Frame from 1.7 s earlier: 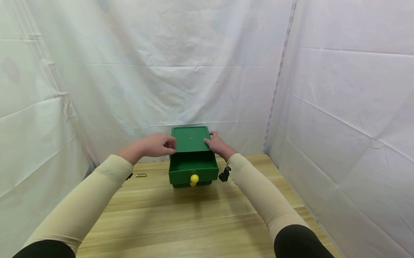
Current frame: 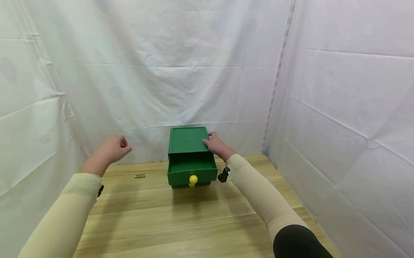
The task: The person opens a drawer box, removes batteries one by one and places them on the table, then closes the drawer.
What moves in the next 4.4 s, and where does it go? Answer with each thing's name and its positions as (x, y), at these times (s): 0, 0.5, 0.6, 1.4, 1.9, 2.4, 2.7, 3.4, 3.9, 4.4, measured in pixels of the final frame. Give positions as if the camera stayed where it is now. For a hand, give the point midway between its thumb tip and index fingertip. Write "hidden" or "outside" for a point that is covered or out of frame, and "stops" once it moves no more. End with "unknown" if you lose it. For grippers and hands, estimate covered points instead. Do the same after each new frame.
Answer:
red battery: hidden (119, 146) (119, 146) (119, 145) (122, 147) (128, 154) (130, 160) hidden hidden hidden
left hand: (127, 149) (123, 149) (123, 149) (122, 148) (125, 150) (129, 157) (132, 165) (138, 179) stops

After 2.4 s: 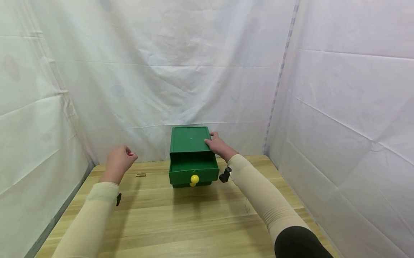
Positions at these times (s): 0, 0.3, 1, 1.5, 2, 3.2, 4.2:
red battery: (129, 153) (131, 159) hidden hidden hidden hidden (141, 176)
left hand: (130, 156) (133, 164) (139, 178) (139, 180) (140, 180) (138, 180) (136, 165)

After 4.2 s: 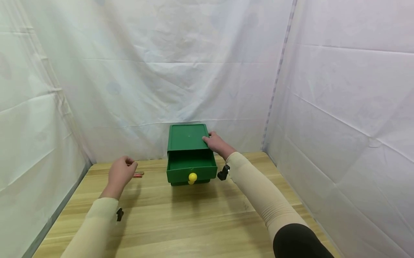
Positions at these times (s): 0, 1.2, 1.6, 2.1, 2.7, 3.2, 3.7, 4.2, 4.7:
left hand: (133, 164) (162, 166) (176, 177) (198, 192) (198, 182) (196, 179) (196, 179) (195, 174) (195, 171)

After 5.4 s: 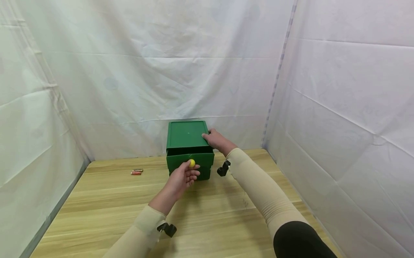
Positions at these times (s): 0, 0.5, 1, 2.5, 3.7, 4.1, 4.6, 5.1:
left hand: (194, 165) (193, 162) (193, 160) (193, 156) (195, 169) (191, 176) (192, 170) (194, 167)

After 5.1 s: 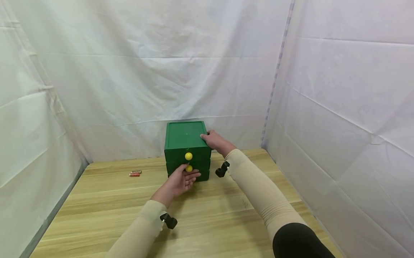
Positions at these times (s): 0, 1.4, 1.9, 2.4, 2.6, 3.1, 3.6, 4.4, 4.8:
green drawer with yellow knob: (189, 166) (190, 167) (190, 167) (190, 169) (189, 169) (190, 170) (190, 171) (190, 173) (190, 175)
left hand: (192, 168) (192, 169) (193, 170) (193, 172) (194, 173) (194, 176) (195, 180) (195, 185) (195, 186)

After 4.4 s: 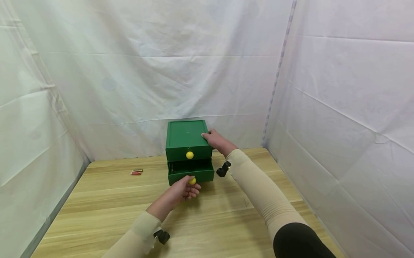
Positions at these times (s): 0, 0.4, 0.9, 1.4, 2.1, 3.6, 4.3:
left hand: (196, 184) (196, 185) (196, 188) (197, 191) (197, 193) (197, 194) (187, 172)

